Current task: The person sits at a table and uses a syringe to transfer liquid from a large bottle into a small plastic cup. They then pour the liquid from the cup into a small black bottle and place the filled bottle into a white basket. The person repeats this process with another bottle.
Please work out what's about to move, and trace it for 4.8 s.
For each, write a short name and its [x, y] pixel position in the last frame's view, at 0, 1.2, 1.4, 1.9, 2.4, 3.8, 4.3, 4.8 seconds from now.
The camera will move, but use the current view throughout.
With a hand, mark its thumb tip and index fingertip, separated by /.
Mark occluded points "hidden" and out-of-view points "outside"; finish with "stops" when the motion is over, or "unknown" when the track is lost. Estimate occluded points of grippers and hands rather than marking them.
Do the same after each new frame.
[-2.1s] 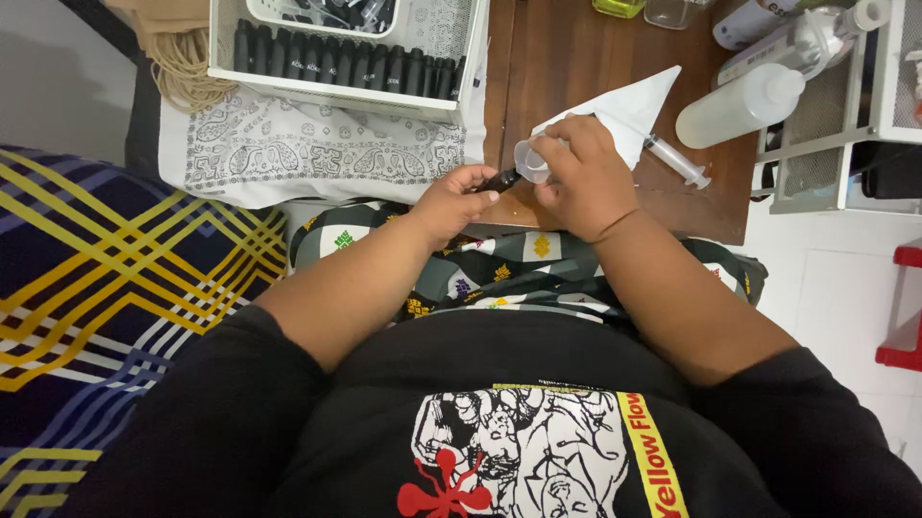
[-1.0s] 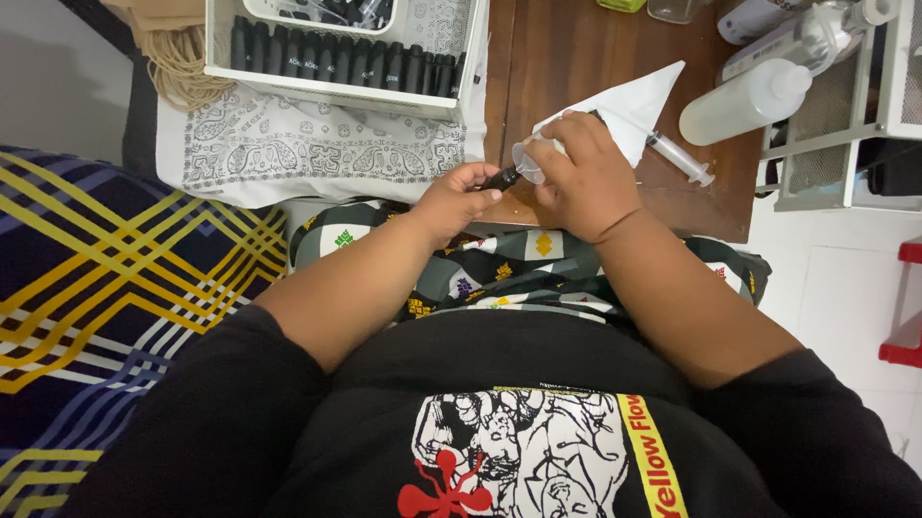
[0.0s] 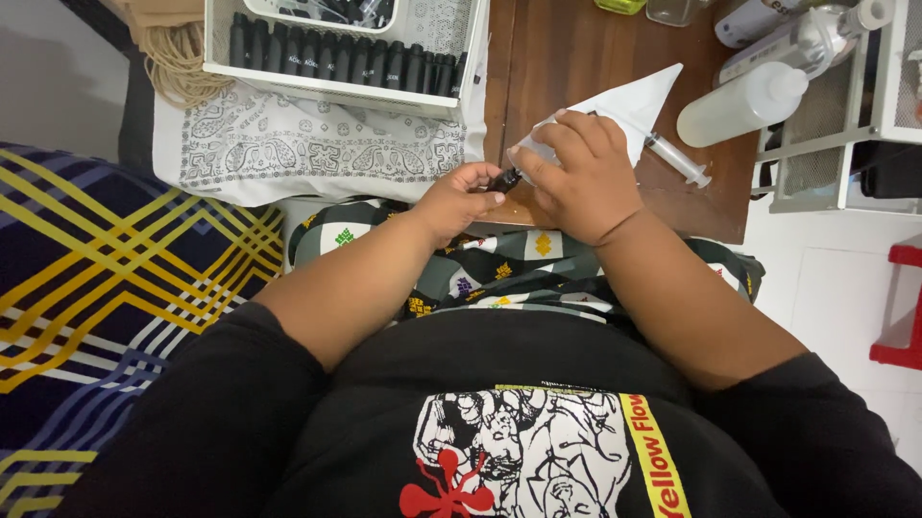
small clear plastic cup: [532, 154] [543, 157] [551, 166] [573, 164] [567, 156] stops
small black bottle: [498, 183] [501, 191] [507, 190] [504, 192] [502, 190] [546, 209] [574, 248] [596, 258]
black spray pump with tube: [592, 115] [592, 115] [592, 115] [592, 115] [592, 115] [716, 160] [743, 292] [693, 282]
left hand: [510, 200]/[504, 173] [526, 208]/[525, 180] [524, 211]/[525, 180] [517, 209]/[516, 186] [517, 208]/[513, 184] [562, 226]/[564, 195] [583, 270]/[588, 235] [605, 279]/[605, 241]
right hand: [536, 166]/[516, 150] [525, 184]/[519, 178] [549, 180]/[546, 158] [567, 192]/[587, 143] [612, 150]/[623, 119] [682, 179]/[695, 133] [699, 280]/[716, 246] [659, 280]/[669, 245]

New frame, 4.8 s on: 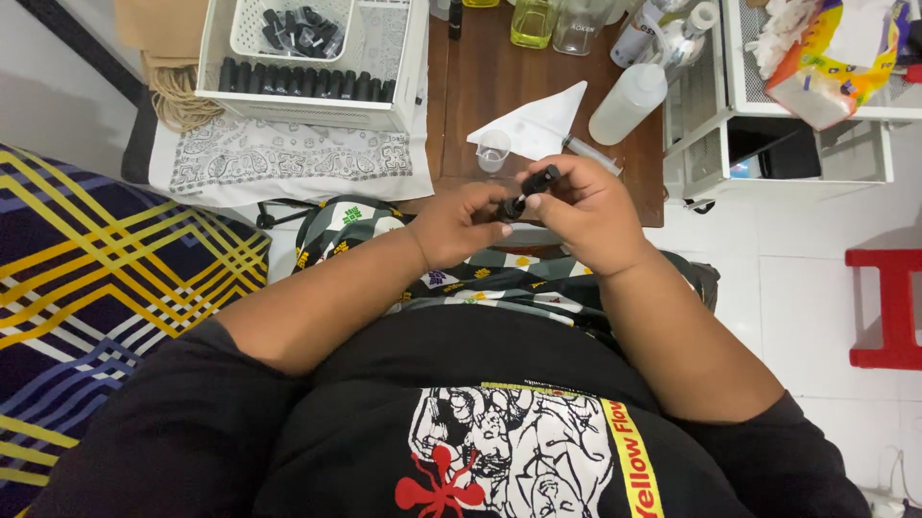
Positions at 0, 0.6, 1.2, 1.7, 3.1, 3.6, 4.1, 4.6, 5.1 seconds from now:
small black bottle: [503, 211] [482, 223] [469, 220] [468, 210] [460, 201] [460, 199] [461, 200] [466, 202] [469, 212]
black spray pump with tube: [539, 181] [501, 210] [494, 210] [491, 201] [485, 197] [484, 192] [483, 194] [490, 193] [485, 201]
left hand: [510, 227]/[510, 198] [498, 234]/[496, 208] [485, 232]/[486, 208] [482, 225]/[484, 209] [479, 211]/[482, 193] [476, 208]/[482, 189] [476, 210]/[483, 190] [478, 208]/[485, 194] [472, 207]/[470, 222]
right hand: [529, 198]/[530, 167] [494, 228]/[489, 204] [484, 225]/[488, 207] [479, 203]/[495, 190] [475, 201]/[487, 196] [472, 198]/[479, 184] [478, 187]/[492, 192] [483, 192]/[496, 194] [473, 208]/[491, 203]

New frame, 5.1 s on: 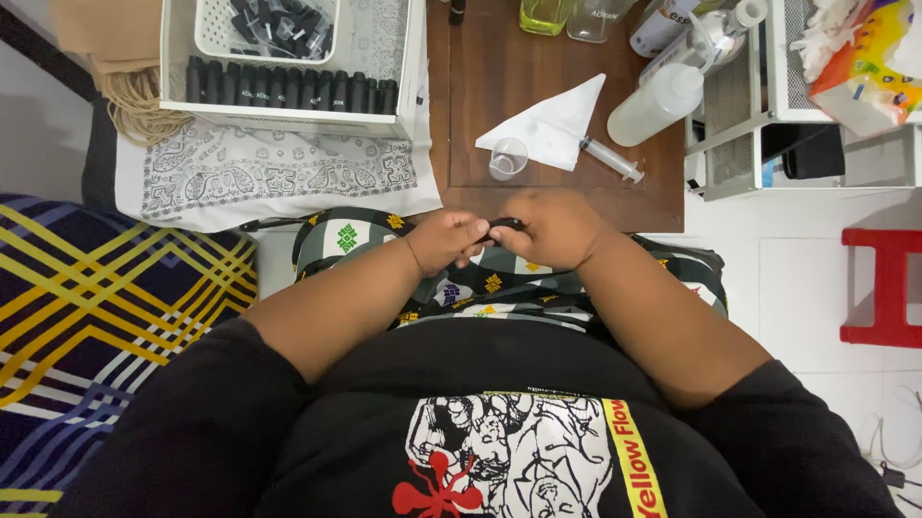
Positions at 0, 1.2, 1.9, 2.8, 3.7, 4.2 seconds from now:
small black bottle: [487, 232] [496, 218] [546, 186] [632, 194] [633, 190] [633, 186]
black spray pump with tube: [509, 224] hidden [572, 150] [658, 176] [659, 171] [659, 167]
left hand: [489, 223]/[486, 239] [489, 212]/[485, 234] [485, 213]/[492, 200] [440, 194]/[459, 191] [428, 192]/[449, 191] [428, 190]/[452, 190]
right hand: [496, 233]/[513, 224] [515, 197]/[529, 219] [566, 159]/[552, 147] [671, 161]/[651, 174] stops

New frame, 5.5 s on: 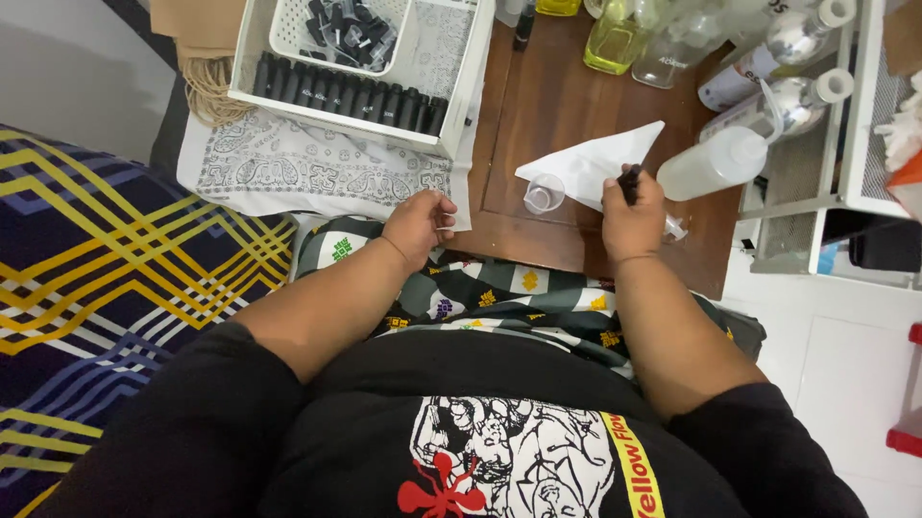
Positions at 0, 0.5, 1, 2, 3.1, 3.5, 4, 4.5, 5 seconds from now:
small black bottle: [630, 191] [614, 184] [610, 179] [607, 185] [589, 265] [579, 270] [537, 201] [518, 101] [536, 32]
black spray pump with tube: [632, 174] [621, 164] [620, 157] [625, 159] [588, 254] [559, 220] [515, 165] [511, 66] hidden
small clear spray cap: hidden hidden hidden hidden [596, 256] [560, 215] [510, 159] [509, 63] outside
left hand: [437, 194]/[449, 207] [400, 135]/[417, 132] [341, 38]/[344, 32] outside [598, 271]/[601, 253] [586, 288]/[591, 275] [514, 171]/[509, 141] [518, 81]/[520, 52] [545, 10]/[541, 3]
right hand: [614, 178]/[626, 166] [605, 178]/[613, 169] [602, 170]/[605, 164] [609, 174]/[609, 158] [591, 262]/[578, 261] [567, 266]/[575, 276] [598, 234]/[622, 210] [568, 241]/[581, 201] [564, 240]/[577, 200]

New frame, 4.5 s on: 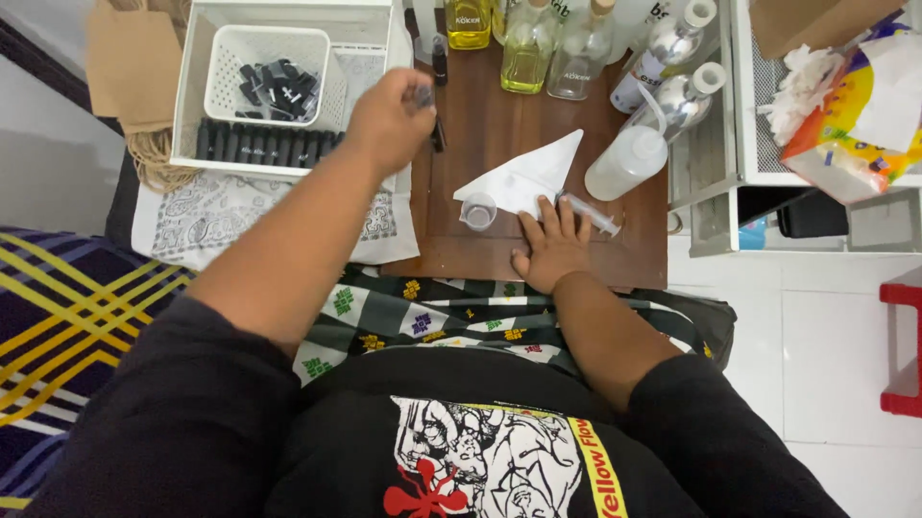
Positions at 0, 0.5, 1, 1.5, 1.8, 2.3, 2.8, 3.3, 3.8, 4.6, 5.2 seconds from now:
small black bottle: [435, 129] [451, 65] [454, 72] [455, 73] [453, 72] [445, 73] [445, 72] [444, 70] stops
black spray pump with tube: [422, 99] hidden hidden hidden hidden hidden hidden hidden hidden [438, 47] [438, 47]
small clear spray cap: [419, 96] [443, 33] [452, 47] [451, 43] [448, 43] [448, 46] [448, 43] [448, 40] [444, 40] stops
left hand: [430, 112]/[428, 85] [454, 45]/[450, 40] [459, 58]/[451, 53] [455, 55]/[442, 56] [453, 57]/[439, 56] [451, 60]/[440, 50] [450, 57]/[432, 57] [451, 52]/[435, 52] [478, 83]/[466, 49] [344, 222]/[361, 232] [318, 231]/[323, 228]
right hand: [515, 251]/[523, 212] [512, 251]/[521, 212] [514, 250]/[522, 211] [515, 250]/[523, 210] [515, 251]/[523, 212] [514, 252]/[523, 212] [515, 252]/[523, 214] [516, 250]/[524, 214] [514, 251]/[523, 213] [516, 258]/[525, 220] [700, 153]/[703, 151]

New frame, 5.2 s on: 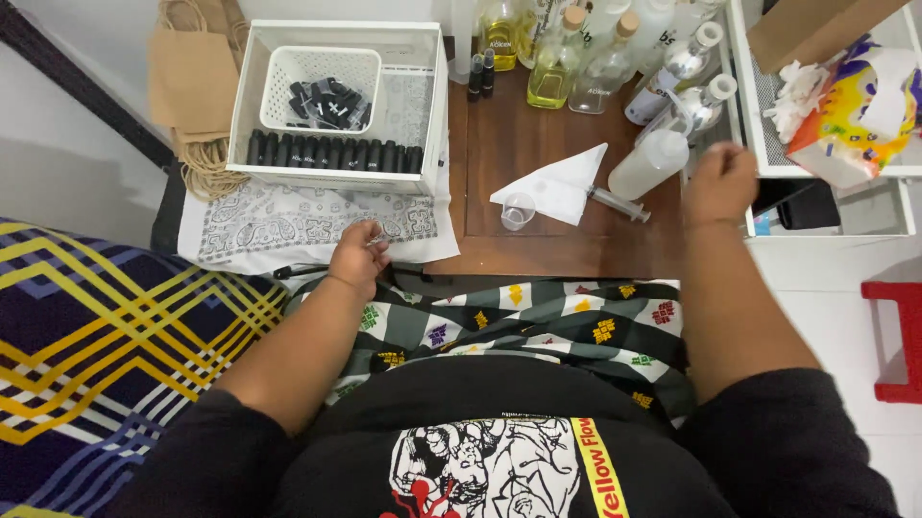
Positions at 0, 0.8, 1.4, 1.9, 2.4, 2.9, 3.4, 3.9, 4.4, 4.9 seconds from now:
aluminium bottle with white cap: [690, 114] [690, 117] [758, 138] [672, 210] [581, 212] [577, 214] [589, 217] stops
left hand: [369, 226]/[372, 225] [379, 224]/[384, 226] [378, 222]/[382, 223] [381, 224]/[386, 223] [386, 226]/[387, 223] [453, 228]/[456, 215] [599, 214]/[613, 187] [598, 210]/[601, 187] [612, 216]/[594, 178] [606, 213]/[601, 172]
right hand: [714, 148]/[715, 147] [709, 95]/[730, 109] [807, 102]/[822, 118] [705, 176]/[722, 181] [588, 198]/[603, 188] [565, 230]/[594, 183] [565, 244]/[582, 210] [566, 249]/[583, 203] stops

